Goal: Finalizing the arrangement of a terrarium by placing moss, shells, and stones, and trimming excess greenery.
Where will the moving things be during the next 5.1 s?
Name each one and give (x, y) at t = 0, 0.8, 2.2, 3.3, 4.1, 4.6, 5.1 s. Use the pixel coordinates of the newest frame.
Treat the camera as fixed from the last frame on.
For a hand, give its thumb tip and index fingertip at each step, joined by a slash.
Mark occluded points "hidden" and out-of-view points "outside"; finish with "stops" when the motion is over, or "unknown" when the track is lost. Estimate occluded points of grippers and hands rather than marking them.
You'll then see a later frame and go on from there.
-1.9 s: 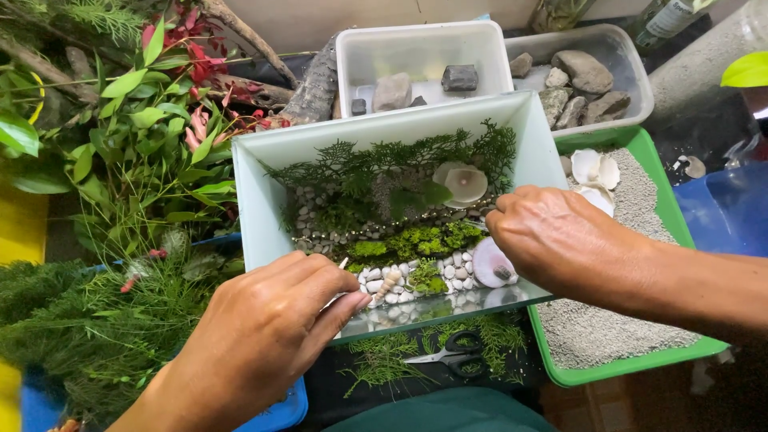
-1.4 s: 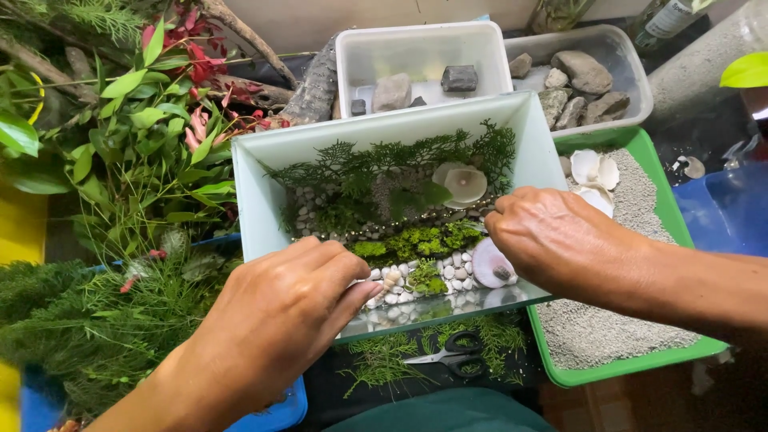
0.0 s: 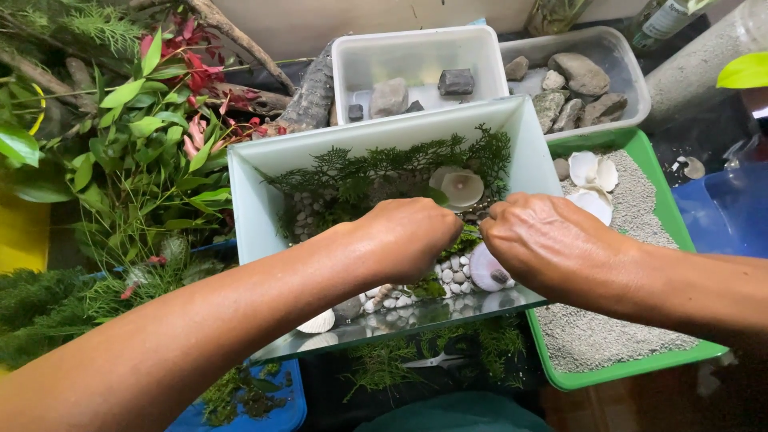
left hand: (423, 242)/(428, 252) (441, 214)/(456, 204) (447, 215)/(460, 207) (444, 215)/(459, 207) (439, 218)/(443, 232) stops
right hand: (511, 237)/(508, 241) (505, 239)/(508, 240) (504, 240)/(513, 243) (503, 237)/(521, 244) (503, 237)/(519, 241) (503, 236)/(518, 243) (494, 249)/(514, 248)

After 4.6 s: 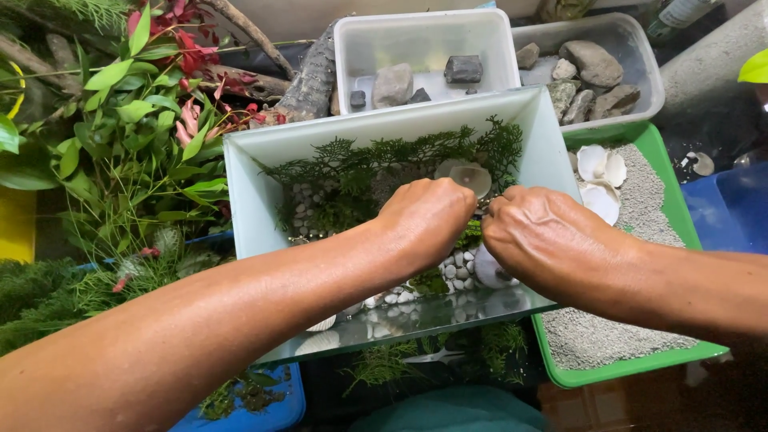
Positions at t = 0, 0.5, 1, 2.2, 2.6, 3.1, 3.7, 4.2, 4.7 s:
left hand: (444, 214)/(446, 229) (442, 216)/(445, 231) (442, 216)/(443, 231) (429, 221)/(448, 228) (429, 222)/(448, 230) (434, 225)/(450, 231) stops
right hand: (510, 232)/(524, 240) (500, 246)/(520, 245) (498, 246)/(523, 242) (529, 228)/(520, 249) (530, 230)/(517, 248) (518, 234)/(515, 250) (528, 231)/(518, 251) stops

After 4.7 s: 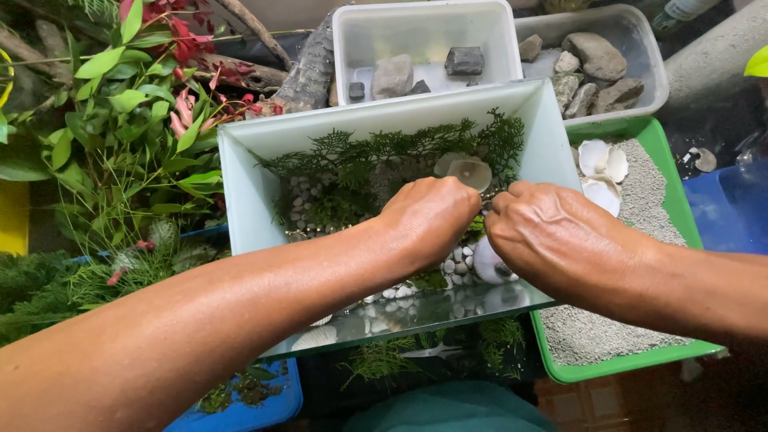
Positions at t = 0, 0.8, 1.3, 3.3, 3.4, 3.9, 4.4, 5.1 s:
metal tweezers: hidden hidden hidden (501, 330) (489, 335) (468, 321) (472, 324) (478, 381)
left hand: (435, 221)/(451, 226) (431, 221)/(447, 228) (415, 210)/(434, 213) outside outside (393, 342)/(388, 332) (391, 345)/(391, 325) (445, 385)/(442, 365)
right hand: (528, 225)/(519, 244) (519, 229)/(516, 247) (542, 228)/(535, 249) (517, 348)/(515, 330) (504, 352)/(510, 343) (474, 335)/(478, 323) (465, 342)/(478, 333) (458, 375)/(459, 368)

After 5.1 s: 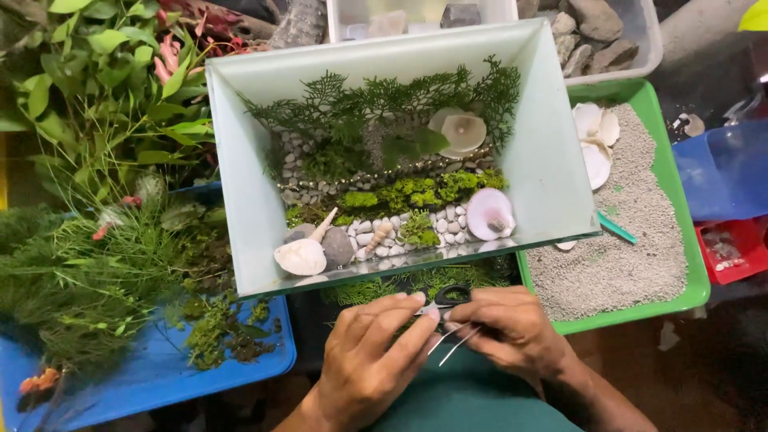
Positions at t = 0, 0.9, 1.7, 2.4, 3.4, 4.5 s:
metal tweezers: (468, 334) (434, 325) (457, 311) (454, 301) (450, 304) (463, 315)
left hand: (437, 335)/(434, 315) (417, 330)/(417, 323) (406, 317)/(408, 312) (407, 316)/(408, 297) (410, 314)/(410, 288) (410, 312)/(409, 309)
right hand: (448, 328)/(450, 322) (432, 332)/(424, 322) (470, 317)/(449, 296) (466, 311)/(466, 302) (462, 307)/(459, 297) (477, 322)/(472, 305)

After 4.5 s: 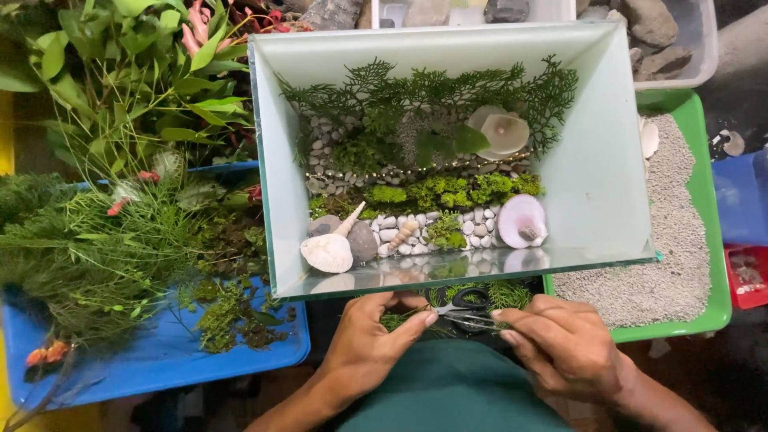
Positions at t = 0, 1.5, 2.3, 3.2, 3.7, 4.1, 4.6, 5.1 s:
metal tweezers: (490, 323) (471, 323) (534, 325) (683, 176) (597, 122) (564, 118) (540, 141) (554, 142)
thin green plant stem: hidden hidden hidden (447, 138) (486, 55) (482, 63) (501, 88) (479, 117)
left hand: (433, 313)/(429, 309) (430, 316)/(423, 304) (481, 335)/(484, 306) (400, 153)/(402, 146) (437, 94)/(439, 104) (440, 77)/(436, 96) (489, 120)/(477, 128) (471, 128)/(463, 126)
right hand: (504, 332)/(500, 313) (462, 346)/(459, 315) (537, 329)/(522, 319) (691, 188)/(656, 179) (612, 147)/(604, 118) (577, 146)/(569, 114) (554, 161)/(547, 130) (580, 165)/(570, 126)

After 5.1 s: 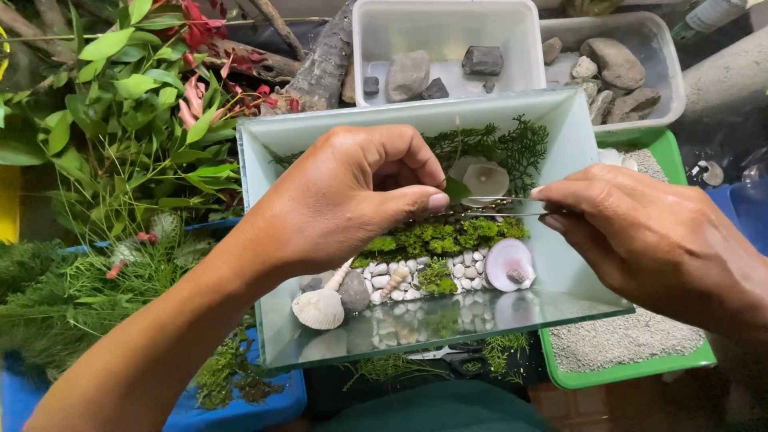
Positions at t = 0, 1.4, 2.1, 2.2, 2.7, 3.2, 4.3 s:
metal tweezers: (528, 206) (523, 185) (520, 190) (521, 189) (511, 199) stops
left hand: (447, 201)/(439, 201) (449, 199)/(443, 205) (451, 207)/(446, 208) (450, 207)/(451, 196) (458, 192)/(460, 197) (451, 178)/(451, 188) (449, 177)/(449, 187)
right hand: (555, 227)/(542, 192) (535, 199)/(534, 183) (530, 204)/(534, 192) (532, 204)/(533, 190) (528, 209)/(524, 198) (527, 209)/(527, 195) (522, 207)/(523, 197)

